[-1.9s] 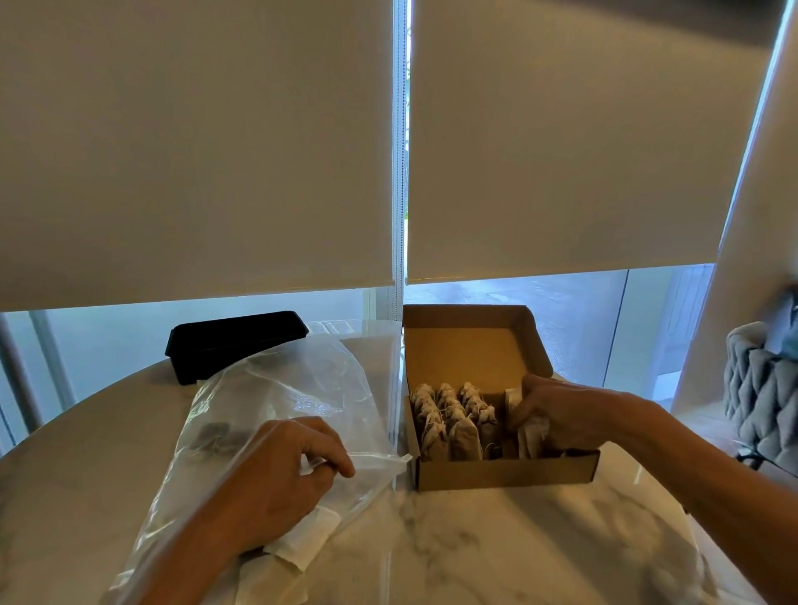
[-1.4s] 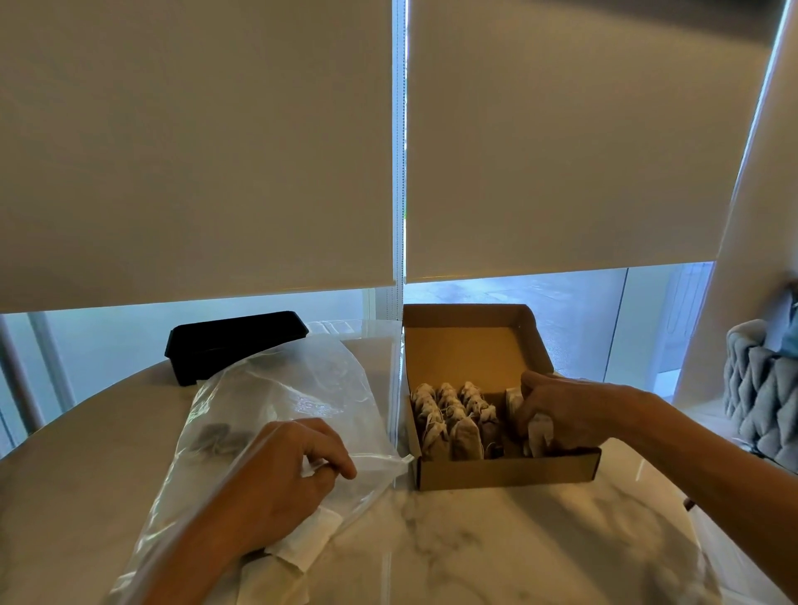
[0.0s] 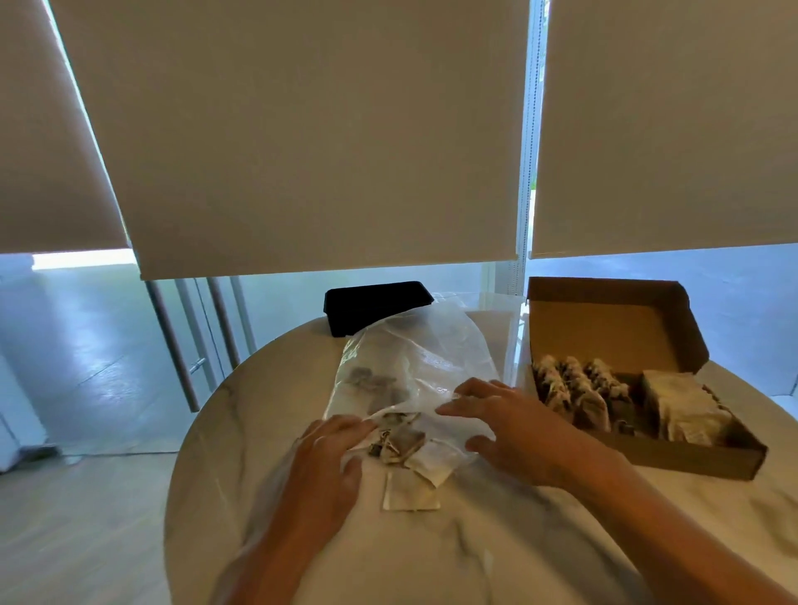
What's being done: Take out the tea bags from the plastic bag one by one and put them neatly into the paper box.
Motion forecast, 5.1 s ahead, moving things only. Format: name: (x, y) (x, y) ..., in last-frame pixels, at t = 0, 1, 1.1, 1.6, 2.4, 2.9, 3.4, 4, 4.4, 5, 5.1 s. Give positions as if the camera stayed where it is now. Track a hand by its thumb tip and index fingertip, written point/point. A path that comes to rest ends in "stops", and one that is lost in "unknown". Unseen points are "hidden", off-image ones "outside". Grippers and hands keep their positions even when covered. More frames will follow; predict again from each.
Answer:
flat white tea bag: (434, 460) (435, 421) (439, 412) (451, 367) (446, 407) (471, 416) (555, 373) (701, 403) (694, 419) (691, 414) (682, 416)
left hand: (352, 459)/(378, 424) (425, 434)/(415, 399) (450, 421)/(440, 392) (442, 350)/(445, 351) (439, 375)/(446, 391) (475, 398)/(470, 403) (442, 429)/(454, 429) (418, 415)/(449, 407) (421, 411)/(453, 411) (415, 410)/(446, 418) (414, 412)/(446, 419)
right hand: (454, 439)/(426, 403) (448, 407)/(442, 406) (450, 405)/(445, 403) (454, 431)/(453, 438) (515, 392)/(510, 387) (490, 411)/(476, 391) (566, 370)/(570, 376) (705, 391)/(705, 393) (706, 404)/(697, 402) (675, 409)/(654, 398) (668, 416)/(638, 403)

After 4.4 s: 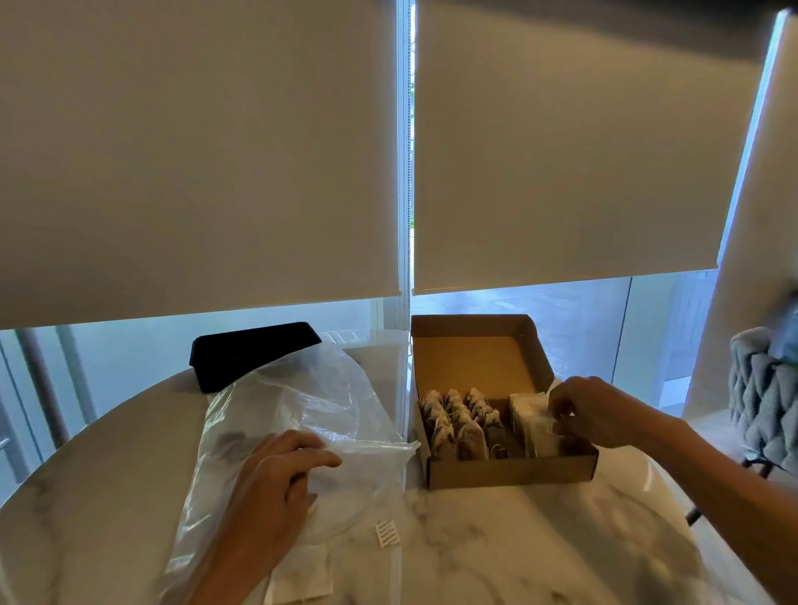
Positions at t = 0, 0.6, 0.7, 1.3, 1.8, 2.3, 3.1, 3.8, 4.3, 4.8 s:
left hand: (306, 473)/(342, 466) (299, 473)/(334, 477) (298, 475)/(334, 478) (297, 478)/(332, 481) (301, 475)/(333, 483) (297, 481)/(334, 487) (302, 481)/(337, 488) (303, 477)/(340, 488) (305, 474)/(332, 489) (211, 548)/(248, 521)
right hand: (555, 420)/(549, 418) (535, 428)/(519, 420) (530, 435)/(508, 425) (529, 437)/(508, 429) (529, 435)/(523, 433) (526, 422)/(517, 420) (545, 439)/(518, 400) (540, 443)/(512, 394) (531, 433)/(510, 379) (350, 501)/(344, 492)

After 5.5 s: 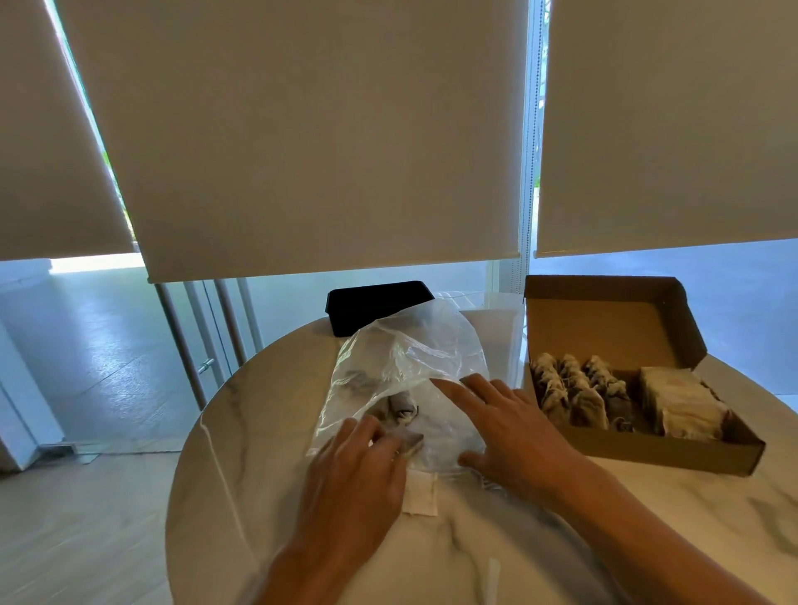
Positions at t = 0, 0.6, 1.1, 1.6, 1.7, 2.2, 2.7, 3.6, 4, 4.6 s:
dark tea bag: (404, 442) (430, 415) (514, 358) (486, 357) (484, 352) (475, 352) (491, 384) (499, 393) (505, 391) (635, 392)
left hand: (411, 457)/(422, 438) (430, 396)/(431, 398) (501, 355)/(494, 339) (490, 357)/(491, 348) (489, 354)/(488, 346) (479, 356)/(478, 344) (494, 390)/(489, 370) (504, 399)/(503, 387) (508, 401)/(503, 377) (477, 434)/(480, 408)
right hand: (445, 453)/(430, 369) (441, 444)/(437, 406) (501, 382)/(492, 366) (477, 399)/(471, 407) (474, 403)/(464, 402) (478, 389)/(461, 392) (563, 333)/(548, 331) (509, 380)/(508, 357) (519, 376)/(513, 363) (638, 378)/(626, 365)

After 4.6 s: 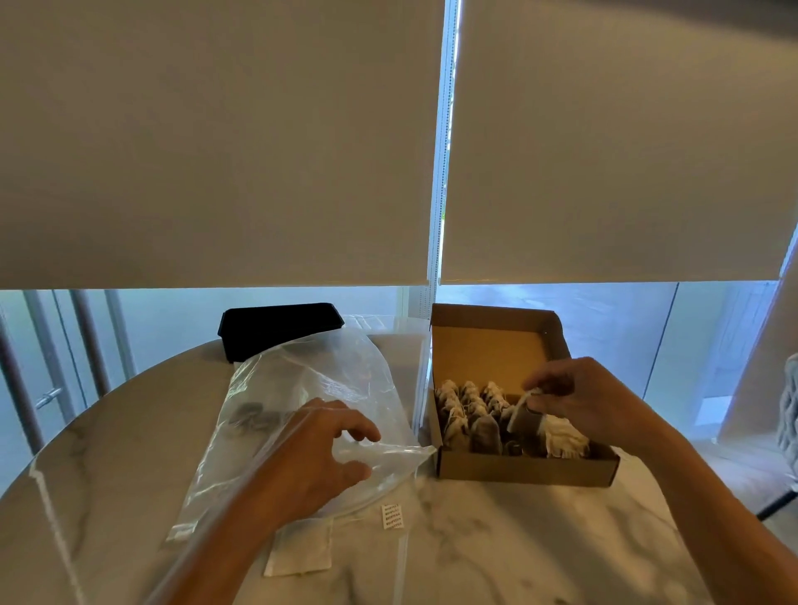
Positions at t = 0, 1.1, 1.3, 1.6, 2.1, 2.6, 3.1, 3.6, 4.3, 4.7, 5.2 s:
flat white tea bag: (299, 548) (299, 548) (299, 548) (299, 548) (286, 548) (298, 515) (311, 484) (319, 437) (300, 459) (332, 476) (545, 405)
dark tea bag: (525, 418) (514, 432) stops
left hand: (381, 471)/(385, 443) (372, 460)/(378, 439) (357, 471)/(364, 453) (269, 515)/(284, 517) (217, 532)/(248, 491) (269, 547)/(268, 468) (294, 480)/(301, 472) (288, 433)/(298, 428) (276, 447)/(287, 444) (318, 472)/(325, 470) (297, 479)/(322, 479)
right hand: (527, 404)/(517, 392) (512, 433)/(501, 411) (525, 420)/(513, 398) (471, 431)/(464, 428) (308, 553)/(285, 532) (316, 470)/(304, 478) (337, 446)/(330, 455) (343, 518)/(340, 532) (396, 474)/(387, 458) (346, 460)/(338, 465) (559, 397)/(548, 397)

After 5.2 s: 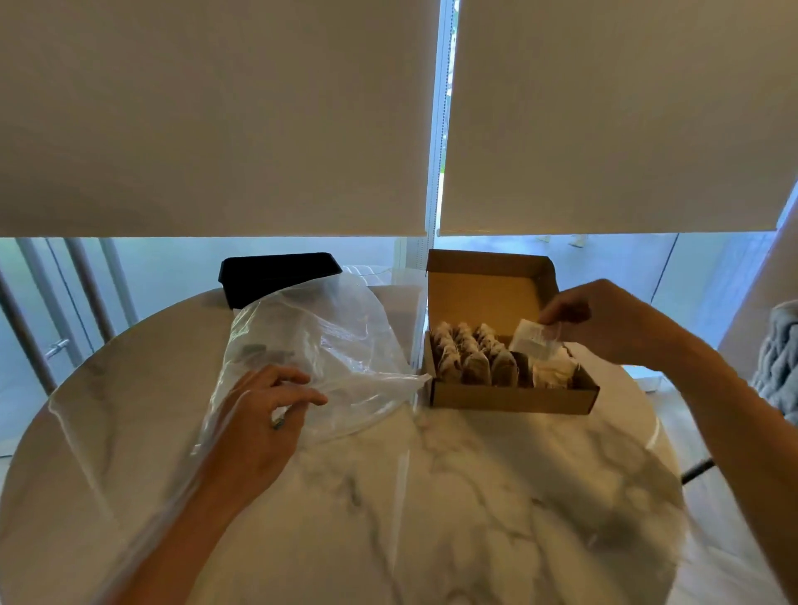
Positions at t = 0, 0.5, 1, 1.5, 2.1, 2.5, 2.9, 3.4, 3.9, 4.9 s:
clear plastic bag: (318, 355) (318, 355) (318, 355) (318, 355) (310, 357) (319, 343) (330, 319) (325, 348) stops
flat white tea bag: (534, 339) (555, 370) (557, 370) hidden hidden hidden hidden (556, 378) stops
flat white tea bag: (255, 416) (255, 416) (255, 416) (255, 416) (255, 416) (255, 416) (255, 416) (255, 416) (255, 416) (315, 389)
left hand: (302, 404)/(326, 403) (297, 403)/(325, 403) (277, 427)/(294, 422) (221, 432)/(250, 406) (210, 445)/(253, 391) (207, 437)/(238, 376) (233, 426)/(234, 372) (224, 434)/(237, 373) (256, 430)/(253, 418) (307, 377)/(312, 366)
right hand: (547, 332)/(537, 330) (574, 362)/(555, 365) (580, 356)/(563, 355) (411, 381)/(404, 378) (331, 283)/(362, 270) (349, 266)/(345, 268) (374, 227)/(376, 227) (339, 299)/(337, 294) (358, 416)/(347, 342) (343, 412)/(343, 343)

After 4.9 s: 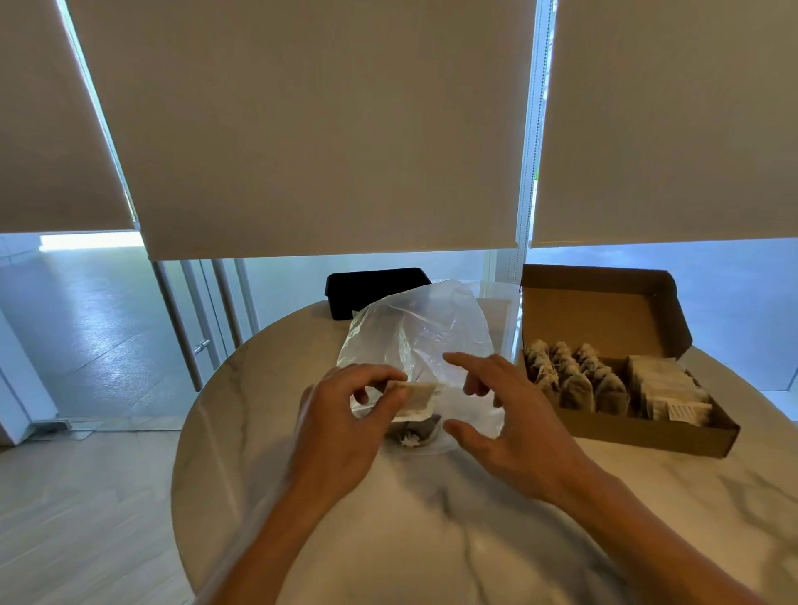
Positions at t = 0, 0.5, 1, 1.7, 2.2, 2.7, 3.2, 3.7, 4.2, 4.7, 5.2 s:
clear plastic bag: (418, 355) (418, 355) (418, 355) (418, 355) (418, 355) (418, 355) (418, 355) (418, 355) (411, 361) (406, 357) (391, 363)
flat white tea bag: (413, 399) (483, 336) (537, 348) (691, 391) (685, 409) stops
dark tea bag: (418, 430) (418, 430) (418, 430) (418, 430) (418, 430) (418, 430) (418, 430) (418, 430) (417, 429) (416, 427) (433, 419)
left hand: (406, 387)/(411, 378) (464, 338)/(462, 329) (463, 405)/(450, 397) (440, 408)/(461, 415) (442, 408)/(463, 420) (439, 411)/(460, 419) (344, 429)/(376, 420) (363, 436)/(369, 369) (373, 434)/(367, 368) (367, 432)/(368, 367) (439, 434)/(421, 407)
right hand: (437, 423)/(439, 357) (492, 355)/(479, 366) (550, 337)/(543, 332) (686, 373)/(688, 377) (678, 404)/(678, 401) (685, 383)/(674, 386) (474, 428)/(465, 423) (431, 435)/(431, 420) (357, 413)/(359, 389) (385, 380)/(378, 383) (413, 343)/(405, 348)

